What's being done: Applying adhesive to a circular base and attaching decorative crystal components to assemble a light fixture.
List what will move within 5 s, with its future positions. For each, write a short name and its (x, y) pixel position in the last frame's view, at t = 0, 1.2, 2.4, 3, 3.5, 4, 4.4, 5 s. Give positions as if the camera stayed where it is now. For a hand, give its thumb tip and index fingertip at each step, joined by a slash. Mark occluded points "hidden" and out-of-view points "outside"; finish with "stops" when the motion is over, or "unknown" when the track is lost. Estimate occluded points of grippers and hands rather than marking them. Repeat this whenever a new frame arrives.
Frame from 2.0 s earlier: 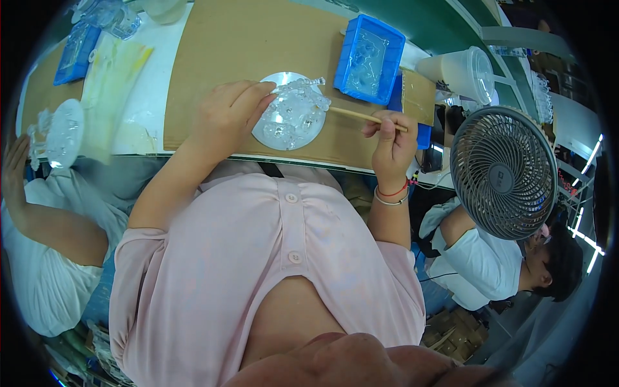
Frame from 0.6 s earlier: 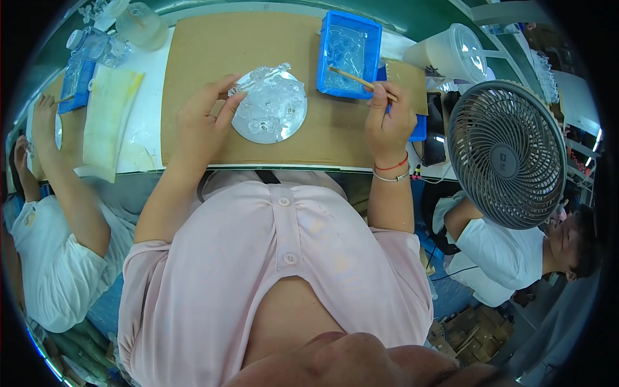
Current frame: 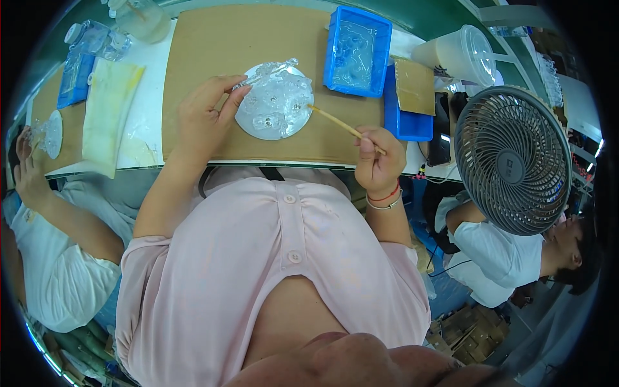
wooden glue brush: (346, 128) (328, 136) (330, 148) (331, 144) (363, 128) (383, 100) (348, 127) (328, 143)
left hand: (246, 88)/(242, 77) (249, 87)/(244, 80) (239, 103)/(281, 64) (257, 137)/(265, 88) (271, 131)/(259, 84) (279, 121)/(266, 74) stops
right hand: (361, 138)/(366, 134) (346, 147)/(351, 146) (349, 154)/(352, 153) (350, 158)/(353, 156) (383, 149)/(384, 146) (402, 118)/(404, 118) (361, 138)/(366, 137) (344, 158)/(346, 156)

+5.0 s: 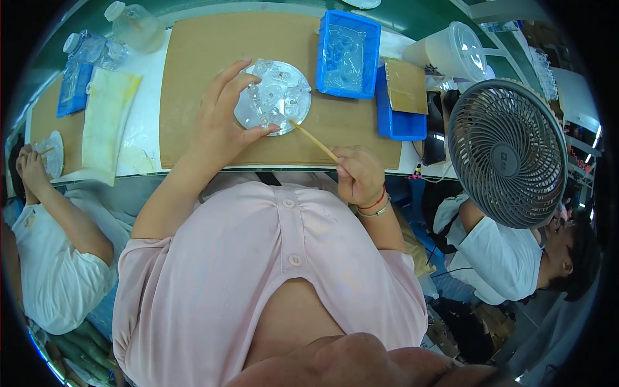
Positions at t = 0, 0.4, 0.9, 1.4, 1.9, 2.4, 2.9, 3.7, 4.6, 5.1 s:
wooden glue brush: (321, 146) (311, 147) (301, 133) (315, 127) (319, 133) (333, 146) (334, 135) (357, 127) (351, 140) (333, 134)
round silver base with crystal ornament: (273, 98) (274, 98) (269, 99) (273, 99) (266, 104) (264, 105) (259, 109) (262, 105) (265, 99) (265, 100)
left hand: (269, 125)/(258, 81) (271, 130)/(260, 85) (277, 137)/(264, 103) (276, 146)/(267, 124) (275, 134)/(250, 93) (241, 121)/(244, 84) (230, 118)/(234, 97) (248, 128)/(241, 118) (248, 125)/(237, 82) (249, 123)/(242, 87)
right hand: (338, 160)/(340, 158) (321, 165)/(325, 161) (304, 150)/(309, 147) (329, 130)/(331, 129) (334, 141)/(336, 140) (347, 158)/(349, 154) (354, 142)/(356, 138) (384, 157)/(383, 149) (371, 154)/(372, 151) (347, 139)/(350, 137)

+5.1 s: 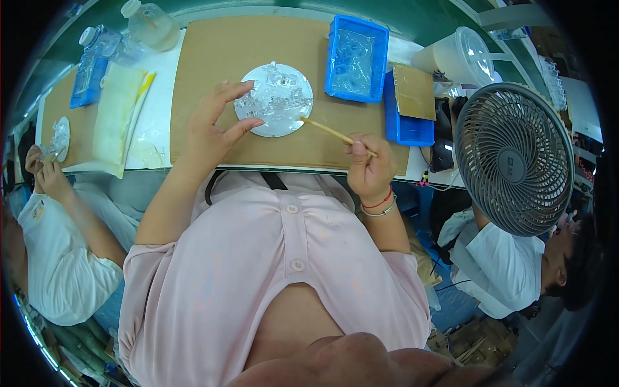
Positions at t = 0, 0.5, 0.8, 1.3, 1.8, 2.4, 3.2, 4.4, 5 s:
wooden glue brush: (339, 135) (335, 134) (317, 137) (316, 129) (331, 145) (328, 146) (342, 141) (334, 146) (348, 135)
round silver base with crystal ornament: (274, 100) (273, 100) (273, 100) (273, 98) (271, 101) (271, 106) (273, 112) (282, 109) (282, 111)
left hand: (258, 122)/(251, 86) (257, 120)/(251, 83) (256, 121)/(250, 83) (258, 122)/(251, 83) (264, 127)/(255, 91) (249, 126)/(251, 104) (257, 132)/(257, 123) (265, 125)/(261, 119) (277, 128)/(270, 122)
right hand: (354, 141)/(356, 139) (350, 142)/(352, 141) (327, 149)/(329, 147) (322, 141)/(326, 139) (350, 152)/(351, 149) (348, 153)/(349, 150) (361, 145)/(362, 143) (351, 158)/(352, 154) (364, 148)/(364, 145)

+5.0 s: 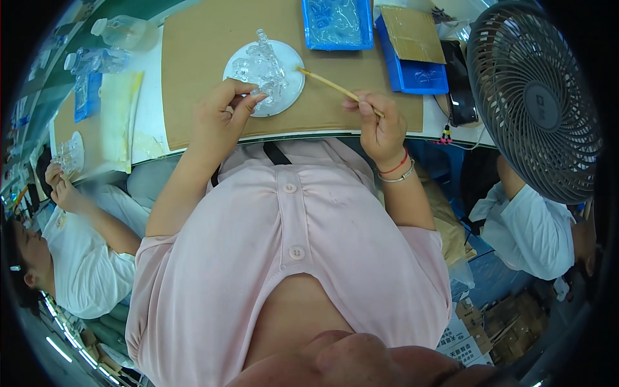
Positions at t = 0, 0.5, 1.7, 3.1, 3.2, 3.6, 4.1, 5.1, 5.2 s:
wooden glue brush: (341, 90) (351, 107) (356, 30) (298, 79) (297, 81) (291, 85) (295, 76) (305, 62) (309, 58)
round silver base with crystal ornament: (264, 77) (260, 83) (249, 81) stops
left hand: (262, 96)/(254, 91) (279, 100)/(263, 93) (216, 78)/(209, 66) (226, 77)/(217, 68) (226, 77)/(217, 70) (224, 78)/(217, 72) (224, 78)/(216, 73) stops
right hand: (363, 102)/(363, 98) (364, 120)/(368, 118) (374, 34)/(380, 33) (310, 82)/(318, 78) (309, 82)/(316, 80) (307, 97)/(313, 88) (309, 74)/(314, 73) (316, 54)/(324, 56) (323, 46)/(330, 49)

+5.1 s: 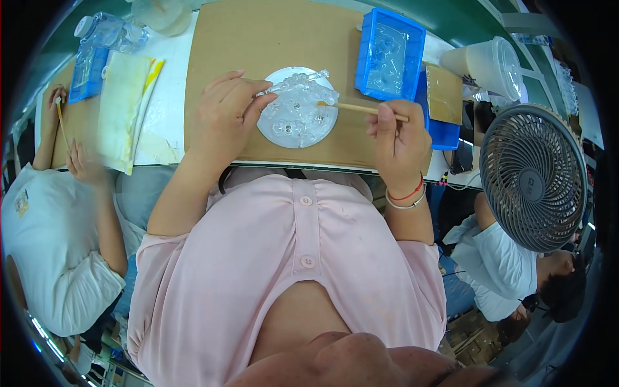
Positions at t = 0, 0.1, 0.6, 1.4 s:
wooden glue brush: (364, 109) (367, 105) (380, 127) (382, 157)
left hand: (269, 94)/(266, 87) (268, 93)/(265, 86) (269, 90)/(263, 82) (271, 84)/(267, 73)
right hand: (378, 107)/(381, 108) (385, 100)/(386, 102) (398, 131)/(397, 130) (406, 169)/(408, 164)

